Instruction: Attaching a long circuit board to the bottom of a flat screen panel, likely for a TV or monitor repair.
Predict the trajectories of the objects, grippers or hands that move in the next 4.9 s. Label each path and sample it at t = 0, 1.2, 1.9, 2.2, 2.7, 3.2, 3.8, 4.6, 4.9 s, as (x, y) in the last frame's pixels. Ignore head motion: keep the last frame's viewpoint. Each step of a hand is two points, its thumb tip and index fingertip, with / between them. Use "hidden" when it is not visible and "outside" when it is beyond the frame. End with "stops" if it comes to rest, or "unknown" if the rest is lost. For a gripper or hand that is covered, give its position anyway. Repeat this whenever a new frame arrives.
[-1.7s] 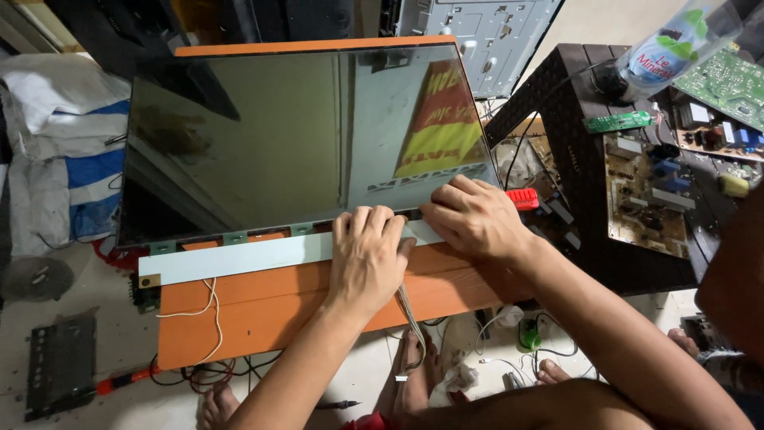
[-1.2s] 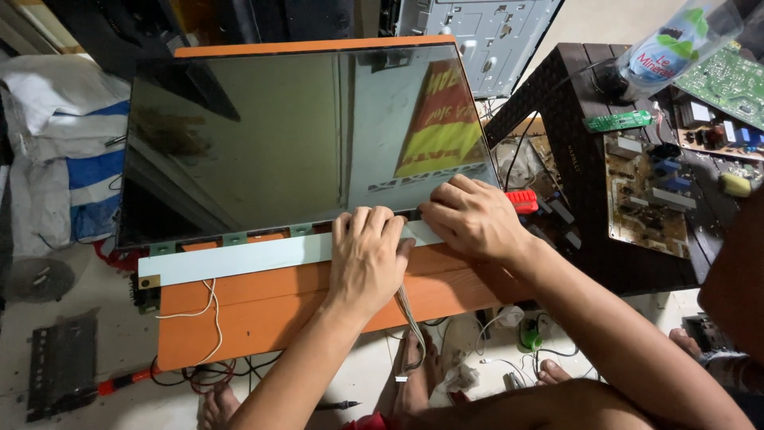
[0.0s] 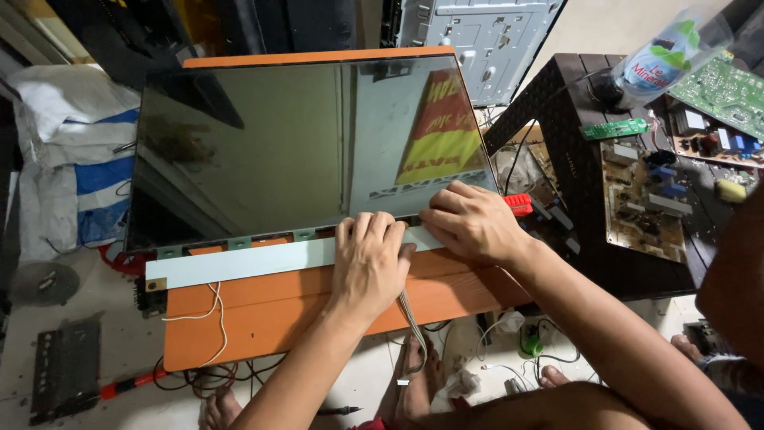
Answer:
red utility knife: (511, 205) (512, 206) (515, 205) (517, 208) (529, 205) (526, 203) (513, 205) stops
right hand: (427, 218)/(432, 221) (425, 218)/(433, 221) (428, 219)/(438, 223) (429, 217)/(440, 220) (438, 206)/(439, 203) (445, 208)/(442, 203) (426, 212)/(428, 214) stops

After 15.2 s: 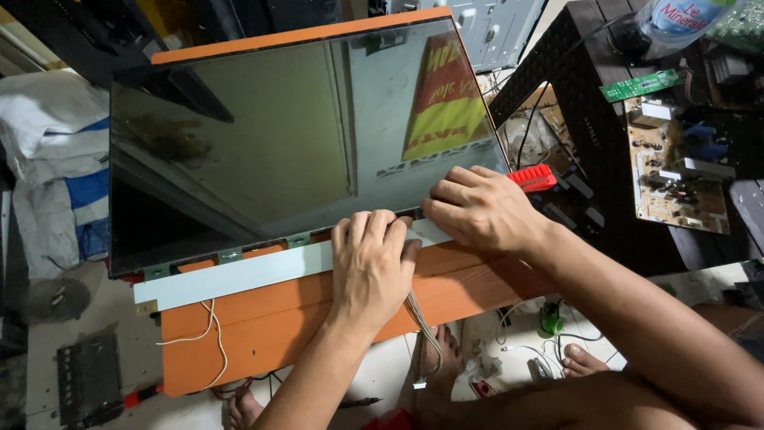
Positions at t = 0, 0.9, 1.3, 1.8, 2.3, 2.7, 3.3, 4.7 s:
red utility knife: (525, 180) (525, 179) (524, 177) (539, 191) (532, 187) stops
right hand: (427, 205)/(441, 213) (428, 208)/(443, 216) (427, 208)/(443, 215) (441, 191)/(446, 194) (465, 174)/(464, 172) (523, 141)/(523, 128) (428, 202)/(442, 208) (430, 206)/(444, 212)

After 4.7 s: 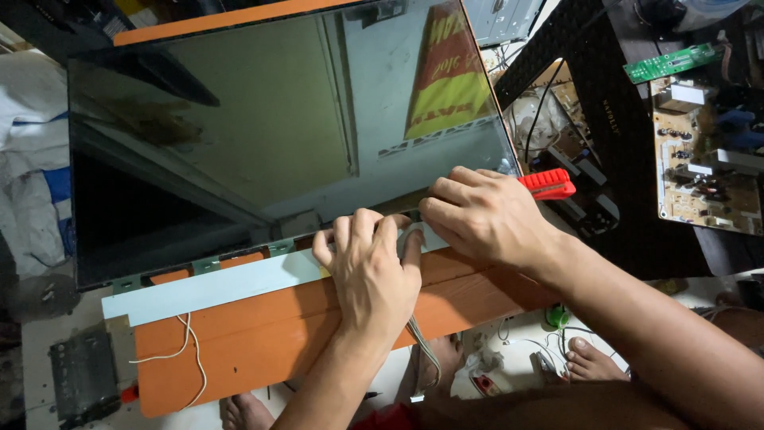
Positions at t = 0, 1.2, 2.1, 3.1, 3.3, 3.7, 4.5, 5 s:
red utility knife: (538, 186) (543, 189) (544, 189) (438, 232) (420, 239) hidden hidden (411, 276)
right hand: (427, 209)/(443, 215) (427, 210)/(437, 213) (429, 210)/(443, 217) (382, 209)/(376, 205) (385, 184)/(379, 184) (327, 236)/(319, 230) (325, 248)/(328, 239) (336, 233)/(344, 235)

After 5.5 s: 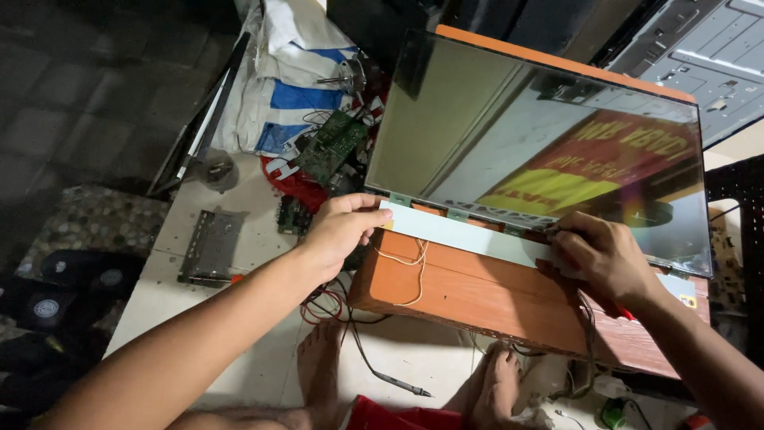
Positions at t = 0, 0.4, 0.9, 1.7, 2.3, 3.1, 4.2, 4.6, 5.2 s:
red utility knife: (606, 303) (616, 306) (616, 237) (537, 221) (525, 217) (527, 214) stops
left hand: (386, 217)/(392, 208) (384, 212)/(391, 207) (401, 215)/(395, 212) stops
right hand: (565, 240)/(556, 248) (559, 243)/(549, 248) (509, 238)/(502, 234) (445, 188)/(453, 179) (432, 194)/(430, 188) (433, 196)/(432, 198) (436, 197)/(438, 202) (435, 196)/(440, 206) (434, 196)/(442, 209)

